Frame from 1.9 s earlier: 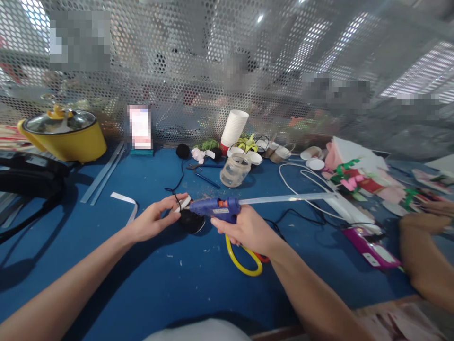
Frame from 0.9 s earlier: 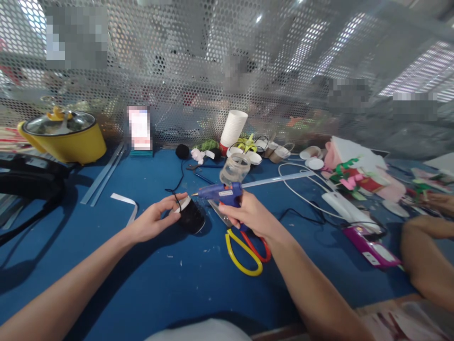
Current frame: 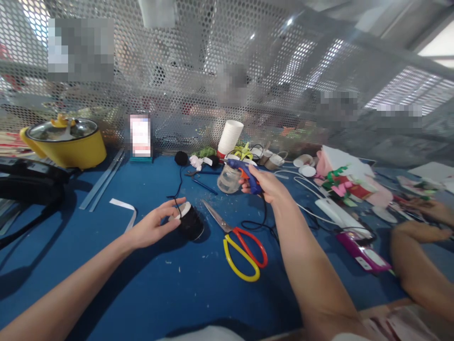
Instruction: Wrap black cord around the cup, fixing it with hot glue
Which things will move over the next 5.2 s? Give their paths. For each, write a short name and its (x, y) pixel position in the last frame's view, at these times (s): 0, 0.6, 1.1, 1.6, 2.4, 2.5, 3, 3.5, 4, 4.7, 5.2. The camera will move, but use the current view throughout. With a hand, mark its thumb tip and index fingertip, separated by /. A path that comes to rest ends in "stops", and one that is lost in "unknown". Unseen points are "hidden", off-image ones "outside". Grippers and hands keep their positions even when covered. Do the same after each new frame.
paper cup wrapped in black cord: (190, 222) (189, 221) (190, 221) (190, 226) (194, 224) (195, 224) (197, 227) (196, 228) (193, 229) (190, 233) (190, 234)
black cord: (176, 194) (176, 194) (176, 193) (178, 192) (193, 191) (193, 192) (196, 191) (196, 191) (196, 191) (188, 196) (186, 195)
left hand: (181, 219)/(177, 226) (181, 219)/(176, 228) (181, 219)/(176, 228) (182, 221)/(179, 228) (182, 219)/(181, 228) (183, 220)/(182, 229) (183, 222)/(185, 231) (180, 221)/(182, 228) (178, 220)/(181, 225) (187, 227)/(187, 220) (188, 225)/(187, 226)
right hand: (247, 167)/(243, 176) (241, 161)/(241, 169) (249, 162)/(253, 175) (178, 203)/(182, 210) (199, 198)/(201, 201) (199, 198)/(200, 200) (199, 200)/(199, 203) (198, 202)/(201, 205) (199, 204)/(203, 208) (192, 216)/(197, 219) (189, 220)/(196, 225)

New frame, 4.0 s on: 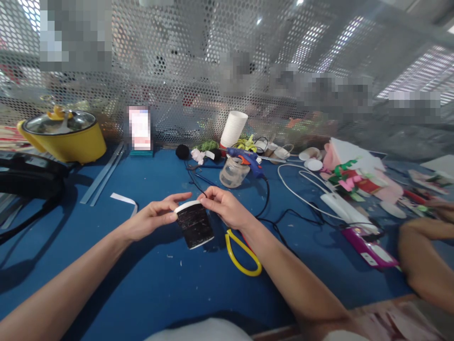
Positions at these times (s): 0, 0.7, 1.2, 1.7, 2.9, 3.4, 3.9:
paper cup wrapped in black cord: (194, 224) (191, 229) (190, 230) (190, 219) (182, 205) stops
black cord: (196, 186) (189, 191) (186, 190) (181, 190) (181, 182) stops
left hand: (178, 215)/(182, 221) (188, 223)/(188, 215) (188, 220)/(188, 221) (185, 211)/(180, 214) (170, 195)/(167, 198) (169, 195)/(164, 198) (174, 198)/(169, 202)
right hand: (200, 200)/(205, 203) (192, 211)/(198, 214) (190, 215)/(197, 221) (196, 203)/(192, 202) (198, 204)/(198, 207) (211, 191)/(210, 195) (187, 216)/(194, 213)

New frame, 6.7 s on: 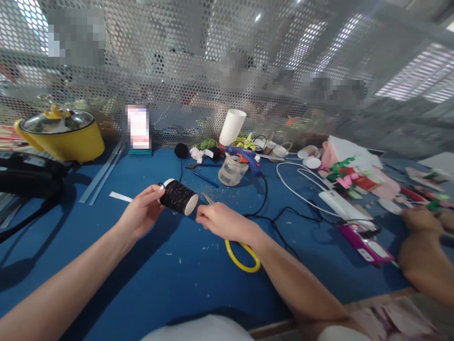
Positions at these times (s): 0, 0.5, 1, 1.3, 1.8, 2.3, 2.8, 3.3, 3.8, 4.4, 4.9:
paper cup wrapped in black cord: (179, 197) (178, 197) (179, 197) (177, 194) (177, 195) (184, 204) (187, 209) (187, 209) (187, 210) (186, 208) (182, 206)
blue hot glue gun: (244, 155) (244, 155) (244, 155) (244, 155) (244, 155) (244, 155) (244, 155) (244, 157) (243, 154) (228, 176) (211, 205)
left hand: (166, 190)/(161, 193) (166, 190)/(162, 194) (169, 192)/(165, 195) (168, 190)/(162, 193) (167, 190)/(162, 194) (177, 199)/(173, 203) (180, 210)/(177, 210) (179, 210)/(176, 212) (179, 207)/(174, 211) (178, 203)/(174, 206) (176, 201)/(172, 204)
right hand: (199, 219)/(201, 227) (203, 207)/(202, 201) (194, 208)/(197, 211) (212, 204)/(219, 217) (210, 203)/(206, 205) (202, 206)/(202, 201) (250, 159)/(252, 159) (248, 155)/(248, 168) (245, 157)/(246, 165) (221, 196)/(218, 192) (204, 215)/(206, 221)

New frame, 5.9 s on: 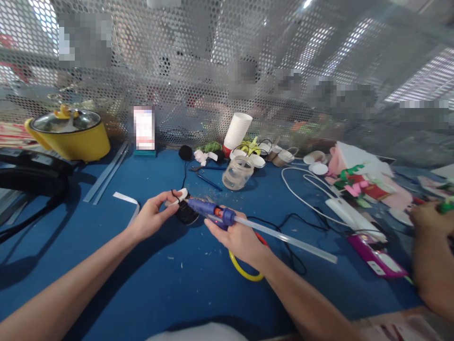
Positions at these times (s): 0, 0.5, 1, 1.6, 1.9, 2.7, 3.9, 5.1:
blue hot glue gun: (213, 212) (211, 213) (216, 207) (215, 207) (214, 210) (218, 205) (219, 205) (214, 210)
right hand: (205, 221)/(209, 222) (205, 221)/(206, 223) (209, 218)/(211, 224) (209, 217)/(218, 230) (208, 220)/(213, 230) (210, 215)/(217, 226) (211, 215)/(223, 229) (208, 221)/(217, 233)

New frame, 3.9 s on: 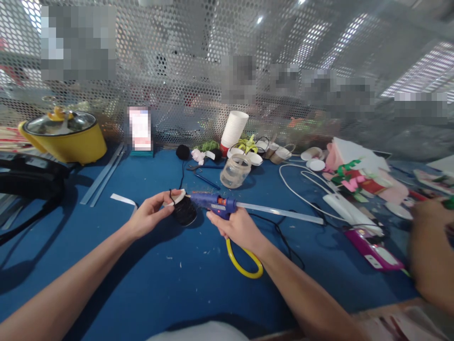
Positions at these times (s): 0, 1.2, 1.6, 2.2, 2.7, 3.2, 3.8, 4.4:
right hand: (208, 214)/(220, 228) (205, 221)/(215, 232) (206, 219)/(216, 230) (209, 209)/(215, 219) (208, 209)/(215, 219) (208, 213)/(217, 224) (203, 221)/(214, 232) (210, 211)/(216, 221)

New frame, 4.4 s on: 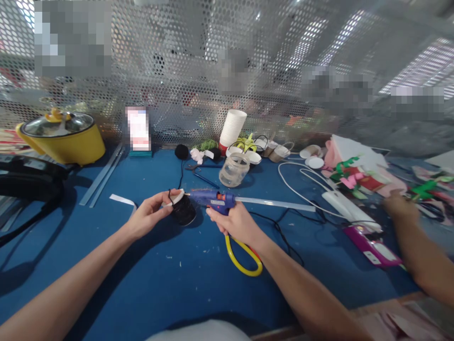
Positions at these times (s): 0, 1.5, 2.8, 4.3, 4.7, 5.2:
paper cup wrapped in black cord: (183, 208) (182, 208) (183, 212) (190, 221) (189, 218) (186, 222)
blue hot glue gun: (215, 200) (246, 159) stops
black cord: (179, 185) (178, 183) (180, 182) (198, 185) (199, 183) (189, 189)
left hand: (176, 205)/(169, 208) (174, 205)/(169, 209) (177, 207)/(173, 211) (173, 215)/(174, 218) (174, 209)/(176, 210) (184, 219)/(180, 217)
right hand: (208, 210)/(215, 221) (244, 157)/(242, 163) (183, 188)/(180, 195) (194, 192)/(197, 196) (195, 192)/(201, 196) (187, 202)/(192, 206)

